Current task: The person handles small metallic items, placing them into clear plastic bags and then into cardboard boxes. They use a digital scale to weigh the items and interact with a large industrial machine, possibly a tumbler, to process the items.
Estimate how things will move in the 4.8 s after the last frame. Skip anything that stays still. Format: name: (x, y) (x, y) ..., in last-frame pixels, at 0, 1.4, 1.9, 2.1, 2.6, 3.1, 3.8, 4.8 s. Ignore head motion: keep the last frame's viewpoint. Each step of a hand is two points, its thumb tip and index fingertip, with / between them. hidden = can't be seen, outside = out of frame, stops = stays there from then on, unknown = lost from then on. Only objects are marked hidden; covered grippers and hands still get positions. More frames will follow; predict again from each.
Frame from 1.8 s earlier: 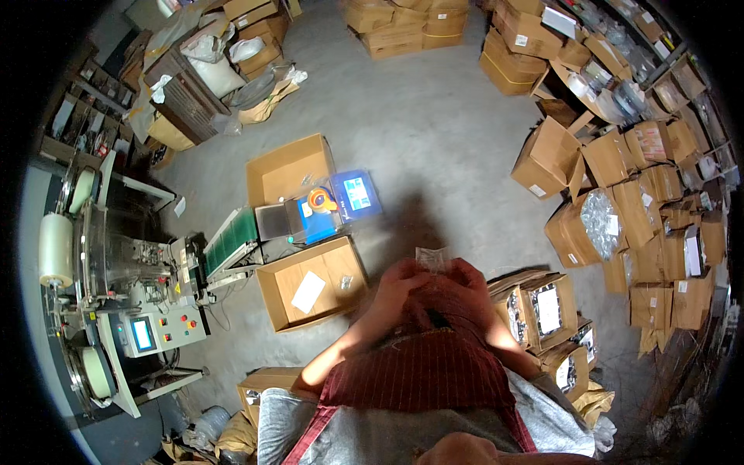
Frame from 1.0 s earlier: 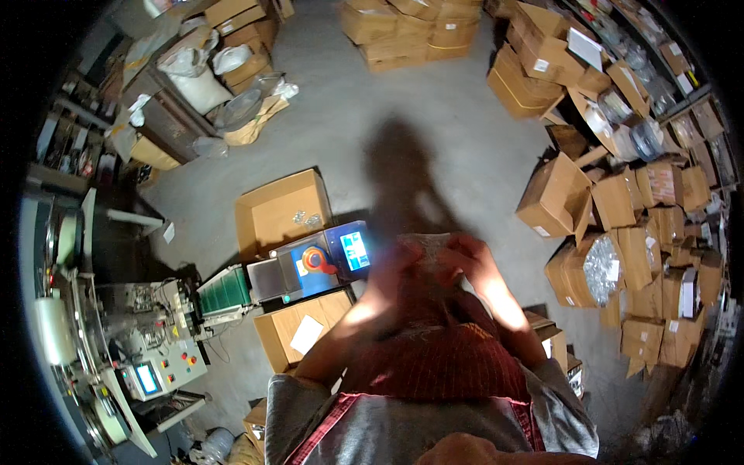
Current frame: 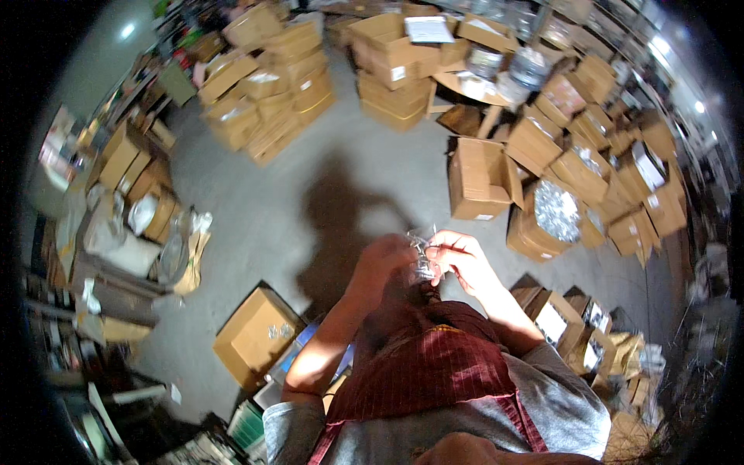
small clear bag of screws: (421, 253) (476, 266) (466, 271) (465, 274) (460, 279) hidden hidden hidden
left hand: (412, 256)/(415, 249) (487, 260)/(489, 255) (487, 262)/(488, 253) (488, 261)/(489, 255) (453, 280)/(457, 278) (321, 371)/(322, 368) (342, 382)/(345, 382) (403, 342)/(408, 342)
right hand: (434, 254)/(428, 251) (514, 281)/(505, 276) (515, 280)/(508, 268) (511, 281)/(504, 274) (485, 294)/(479, 288) (454, 312)/(451, 305) (425, 289)/(420, 275) (308, 276)/(306, 275)

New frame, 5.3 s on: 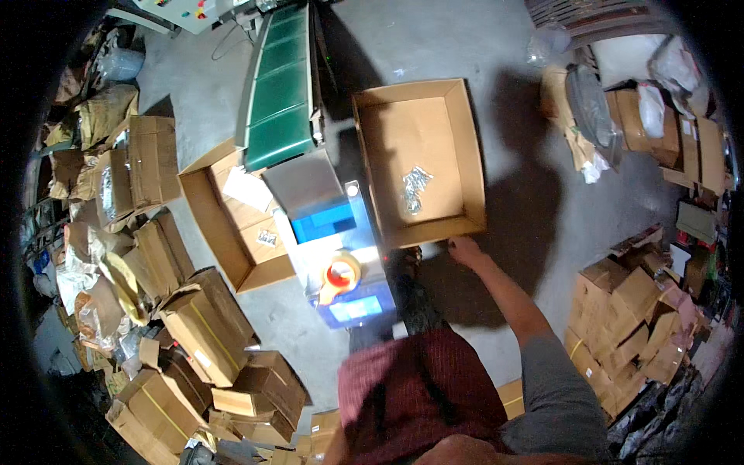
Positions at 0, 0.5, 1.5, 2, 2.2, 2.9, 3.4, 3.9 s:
small clear bag of screws: (417, 179) (411, 178) (495, 426) (546, 430) (537, 442) (588, 437) (625, 433) (651, 418)
left hand: (374, 388)/(375, 386) (407, 383)/(409, 382) (512, 403)/(515, 400) (560, 349)/(562, 343) (566, 338)/(568, 332) (594, 358)/(595, 351) (619, 427)/(621, 422) (652, 410)/(653, 408)
right hand: (447, 247)/(448, 242) (424, 184)/(422, 175) (482, 416)/(475, 412) (528, 439)/(537, 426) (525, 448)/(528, 442) (582, 433)/(583, 429) (621, 431)/(622, 424) (647, 415)/(647, 410)

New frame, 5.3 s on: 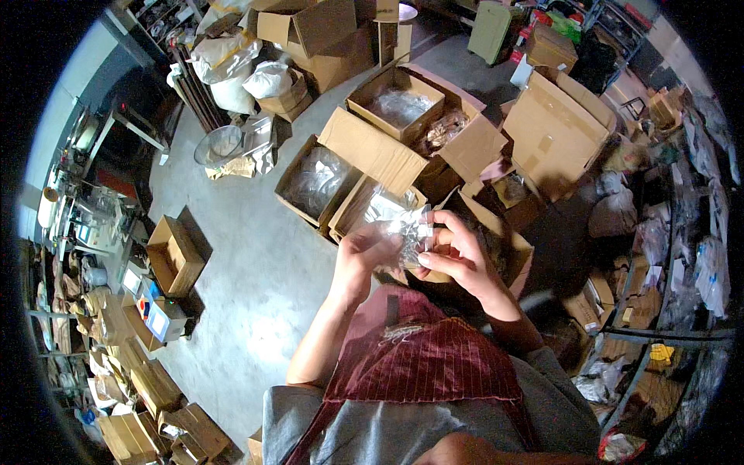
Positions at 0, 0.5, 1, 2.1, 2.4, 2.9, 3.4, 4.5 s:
small clear bag of screws: (409, 236) (402, 229) (404, 229) (398, 237) (406, 240) (409, 245) (416, 250) (428, 248)
left hand: (396, 241)/(402, 236) (393, 267)/(383, 226) (397, 269)/(376, 230) (392, 265)/(375, 235) (397, 271)/(383, 238) (404, 273)/(392, 246) (411, 275)/(399, 254) (411, 274)/(410, 255)
right hand: (424, 257)/(424, 222) (413, 249)/(424, 210) (411, 252)/(425, 211) (407, 264)/(413, 218) (412, 259)/(414, 217) (413, 260)/(414, 219) (418, 258)/(416, 226) (426, 256)/(422, 226)

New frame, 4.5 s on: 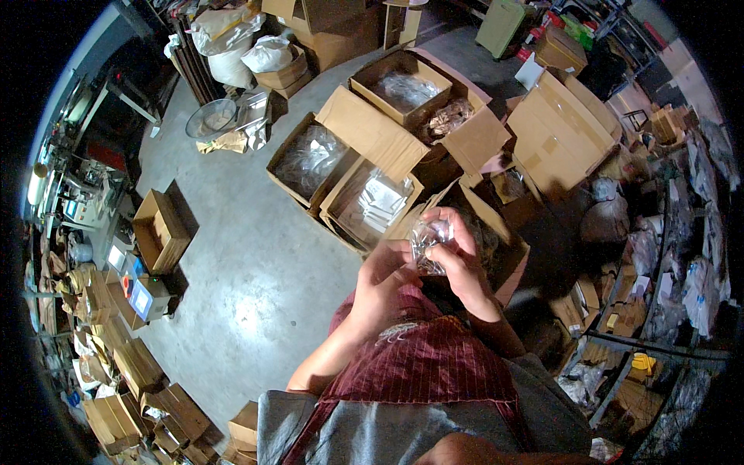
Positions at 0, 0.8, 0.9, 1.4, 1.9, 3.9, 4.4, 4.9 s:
left hand: (411, 268)/(411, 248) (407, 263)/(413, 257) (410, 265)/(414, 258) (408, 260)/(410, 255) (417, 233)/(420, 246) (108, 423)/(91, 383) unknown
right hand: (429, 251)/(426, 219) (430, 256)/(427, 223) (431, 257)/(429, 224) (421, 262)/(417, 229) (433, 250)/(438, 232) (229, 307)/(210, 296) (150, 245)/(150, 224) (145, 318)/(141, 311)

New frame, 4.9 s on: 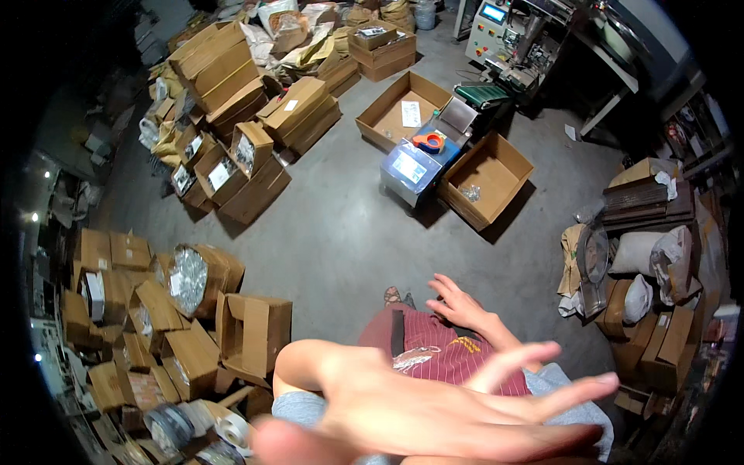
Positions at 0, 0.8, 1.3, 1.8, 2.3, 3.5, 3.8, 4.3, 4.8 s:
small clear bag of screws: (389, 135) (389, 135) (389, 135) (389, 135) (389, 135) (389, 135) (389, 135) (385, 140) (418, 127)
left hand: outside/(634, 464) (386, 177)/(391, 178) (352, 151)/(352, 159) (334, 159)/(330, 169) (334, 167)/(327, 179) (355, 155)/(338, 163) (364, 137)/(360, 138) (384, 141)/(383, 136) (416, 111)/(414, 111)
right hand: (436, 304)/(440, 279) (408, 210)/(411, 208) (412, 190)/(409, 201) (401, 207)/(400, 215) (415, 185)/(406, 186) (418, 228)/(418, 232) (410, 245)/(417, 249) (356, 253)/(354, 261) (398, 215)/(402, 217)

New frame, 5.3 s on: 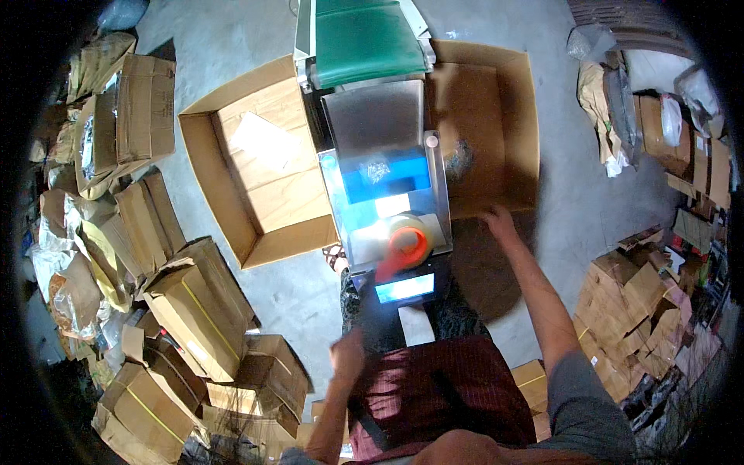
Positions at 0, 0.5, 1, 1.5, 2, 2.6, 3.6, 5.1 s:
small clear bag of screws: (375, 172) (375, 172) (375, 172) (375, 172) (317, 202) (351, 340) (428, 179) (328, 183)
left hand: (361, 338)/(359, 330) (393, 350)/(378, 339) (383, 341)/(373, 333) (327, 270)/(331, 268) (315, 206)/(312, 205) (341, 342)/(338, 331) (410, 370)/(401, 357) (402, 357)/(401, 352)
right hand: (480, 215)/(481, 207) (436, 178)/(433, 169) (439, 161)/(432, 162) (493, 235)/(490, 232) (461, 357)/(463, 353) (454, 314)/(457, 305) (441, 204)/(442, 199) (453, 372)/(448, 360)

